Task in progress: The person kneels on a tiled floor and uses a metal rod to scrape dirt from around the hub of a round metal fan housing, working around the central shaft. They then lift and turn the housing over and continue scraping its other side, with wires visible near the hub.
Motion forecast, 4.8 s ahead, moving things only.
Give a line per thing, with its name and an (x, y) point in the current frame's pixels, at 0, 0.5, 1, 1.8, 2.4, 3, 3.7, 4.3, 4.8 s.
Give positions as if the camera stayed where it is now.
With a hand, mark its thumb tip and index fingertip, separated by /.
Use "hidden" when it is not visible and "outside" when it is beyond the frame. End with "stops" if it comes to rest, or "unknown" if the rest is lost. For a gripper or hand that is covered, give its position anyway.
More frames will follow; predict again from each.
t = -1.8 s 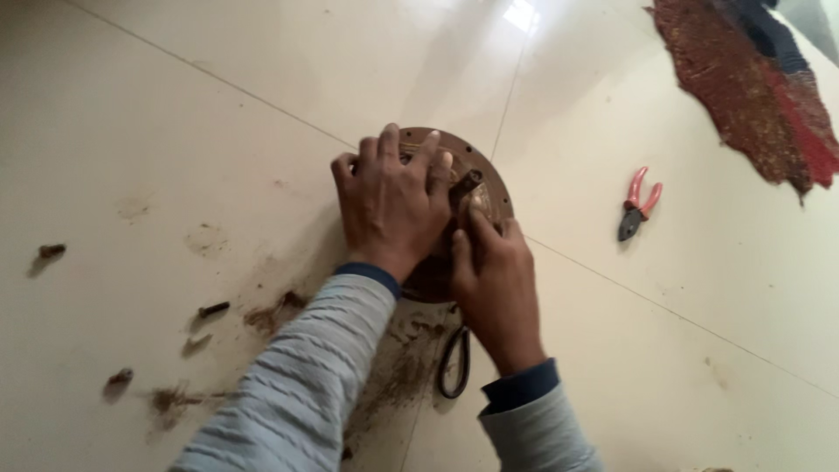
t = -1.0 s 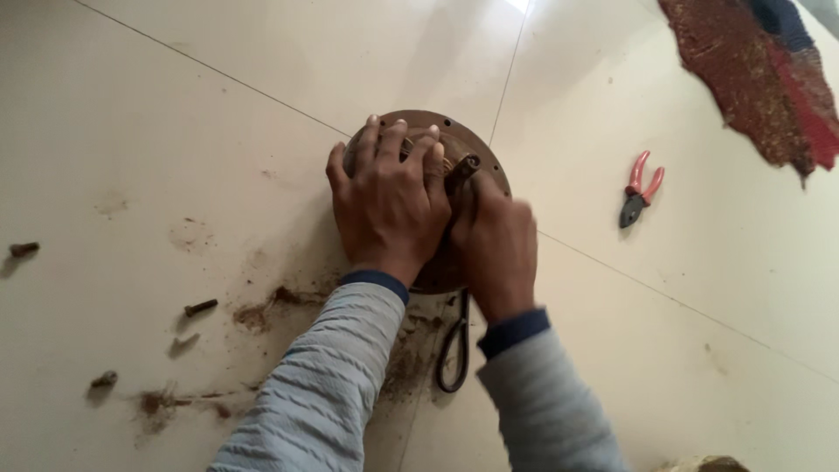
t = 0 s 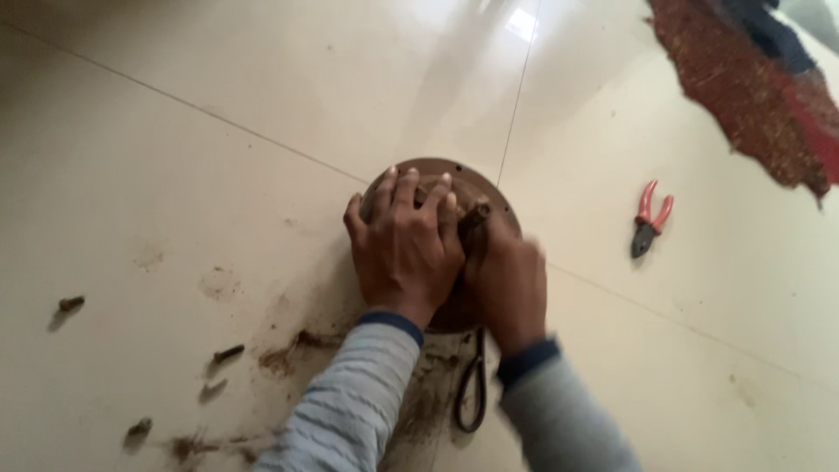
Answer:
right hand: (472, 224)/(475, 209) (474, 229)/(478, 201) (479, 228)/(484, 224) (478, 229)/(481, 216) (474, 230)/(483, 207) (479, 240)/(487, 222) (475, 237)/(485, 224) (475, 240)/(483, 223) (474, 232)/(480, 228)

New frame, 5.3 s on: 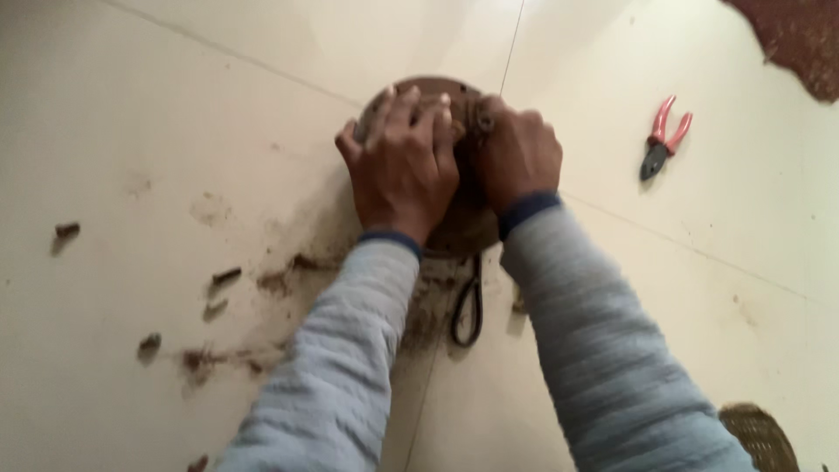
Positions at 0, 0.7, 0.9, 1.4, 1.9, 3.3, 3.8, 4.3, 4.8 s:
small brown piece of sandpaper: hidden (539, 243) (526, 209) (515, 182) (501, 166) (494, 177) (495, 153) hidden hidden
left hand: (443, 115)/(439, 102) (448, 111)/(444, 97) (453, 105)/(457, 91) (457, 111)/(457, 88) (463, 115)/(462, 95) (453, 110)/(446, 104) stops
right hand: (473, 141)/(483, 119) (550, 215)/(552, 183) (538, 200)/(559, 154) (512, 190)/(527, 139) (495, 168)/(504, 137) (483, 158)/(495, 163) (478, 140)/(488, 128) (487, 137)/(496, 129) (489, 136)/(494, 134)

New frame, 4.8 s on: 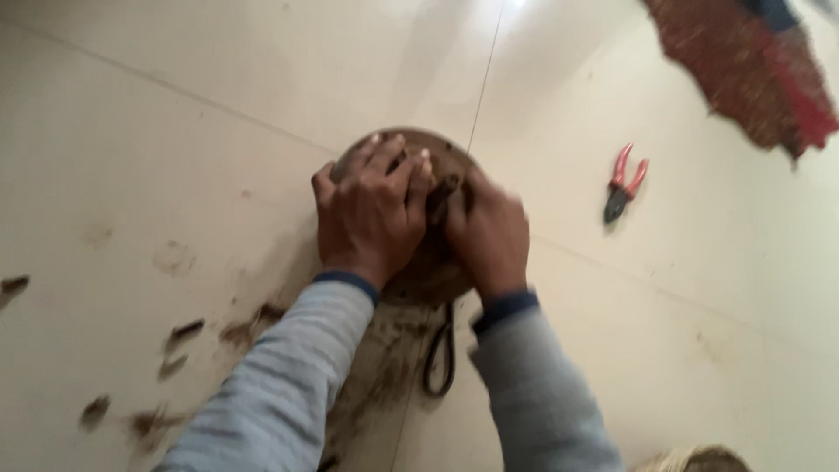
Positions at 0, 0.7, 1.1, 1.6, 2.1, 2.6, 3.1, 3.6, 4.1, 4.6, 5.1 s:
round brown metal fan housing: (412, 215) (413, 214) (415, 219) (417, 220) (423, 226) (423, 228) (416, 231) (416, 230) (416, 230) (426, 234) (426, 234)
small brown piece of sandpaper: hidden (470, 217) (462, 212) (470, 241) (478, 226) (471, 227) (460, 222) (466, 220) (475, 231) (475, 237) (474, 238)
left hand: (423, 167)/(417, 158) (423, 168)/(420, 158) (422, 167)/(418, 161) (435, 167)/(429, 163) (457, 156)/(446, 157) (413, 178)/(403, 156) (392, 165)/(379, 153) (401, 164)/(395, 153) (411, 161)/(400, 153) (493, 224)/(475, 203) (461, 222)/(465, 202)
right hand: (457, 187)/(462, 185) (448, 203)/(458, 212) (449, 192)/(455, 183) (478, 220)/(465, 227) (479, 219)/(473, 220) (457, 220)/(459, 218) (453, 221)/(457, 231) (460, 205)/(463, 211) (467, 224)/(467, 233) (466, 236)/(472, 235) (465, 237)/(472, 232)

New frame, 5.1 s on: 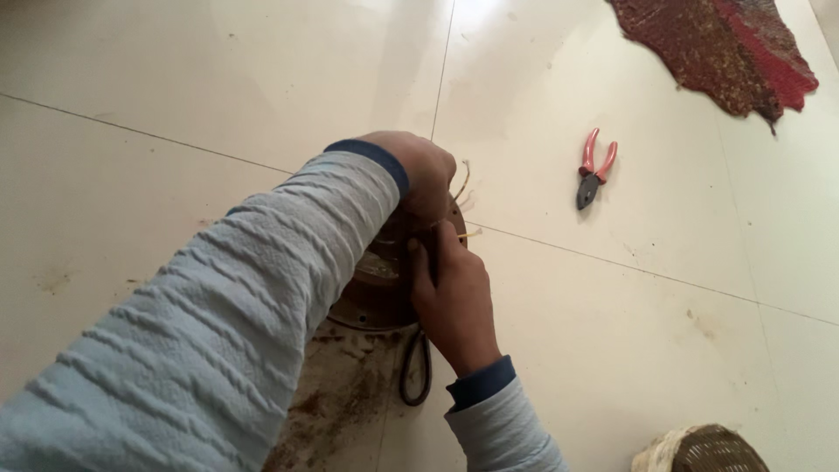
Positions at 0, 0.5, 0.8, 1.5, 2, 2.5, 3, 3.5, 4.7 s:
small brown piece of sandpaper: (427, 241) (423, 237) (423, 238) (433, 234) (416, 227) (421, 230) (419, 222) (422, 206) (422, 232)
left hand: (414, 227)/(420, 205) (432, 174)/(445, 173) (434, 125)/(418, 164) (332, 172)/(328, 186) (334, 183)/(321, 152) (346, 173)/(354, 156) (346, 178)/(360, 158) (349, 172)/(355, 171) (353, 173)/(361, 175)
right hand: (418, 242)/(426, 235) (418, 240)/(428, 237) (419, 238)/(432, 243) (423, 227)/(430, 232) (408, 229)/(418, 249) (411, 216)/(420, 232) (409, 206)/(416, 210) (413, 203)/(420, 214) (411, 212)/(421, 217)

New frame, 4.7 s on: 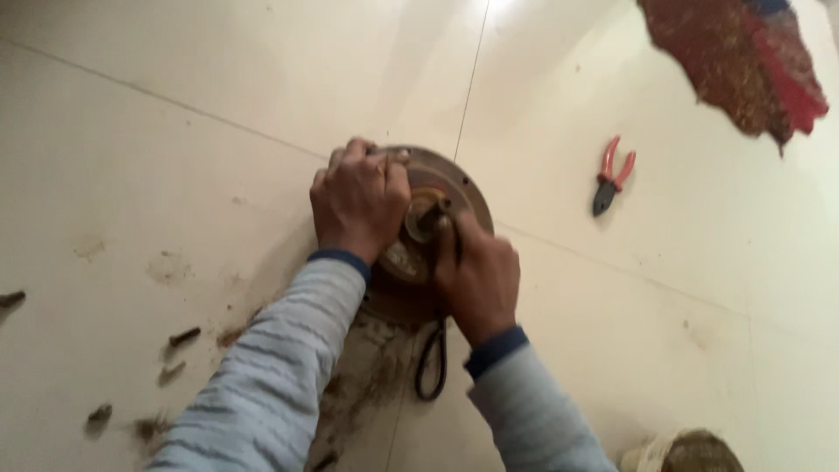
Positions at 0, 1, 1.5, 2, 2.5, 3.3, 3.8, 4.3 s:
small brown piece of sandpaper: (454, 229) hidden hidden (462, 228) (462, 234) (461, 223) (472, 296) (451, 262)
right hand: (445, 209)/(453, 214) (445, 223)/(448, 209) (446, 216)/(453, 209) (451, 217)/(460, 217) (454, 218)/(461, 238) (451, 209)/(464, 202) (488, 246)/(469, 253) (446, 250)/(451, 266)

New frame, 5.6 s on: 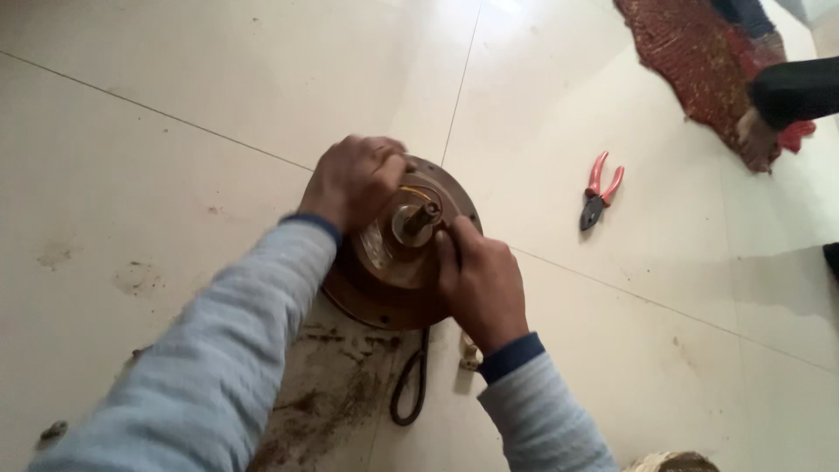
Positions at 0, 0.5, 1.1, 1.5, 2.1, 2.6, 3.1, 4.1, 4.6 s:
small brown piece of sandpaper: (451, 237) (453, 208) (433, 232) hidden hidden hidden hidden hidden hidden
left hand: (394, 157)/(407, 163) (372, 178)/(359, 148) (393, 164)/(401, 148) (391, 166)/(393, 149) (391, 168)/(393, 159) stops
right hand: (438, 234)/(447, 238) (455, 209)/(460, 219) (426, 231)/(434, 249) (430, 207)/(436, 215) (428, 213)/(441, 228) (426, 221)/(439, 223) (424, 221)/(438, 233) (431, 217)/(440, 212) (426, 217)/(438, 219)

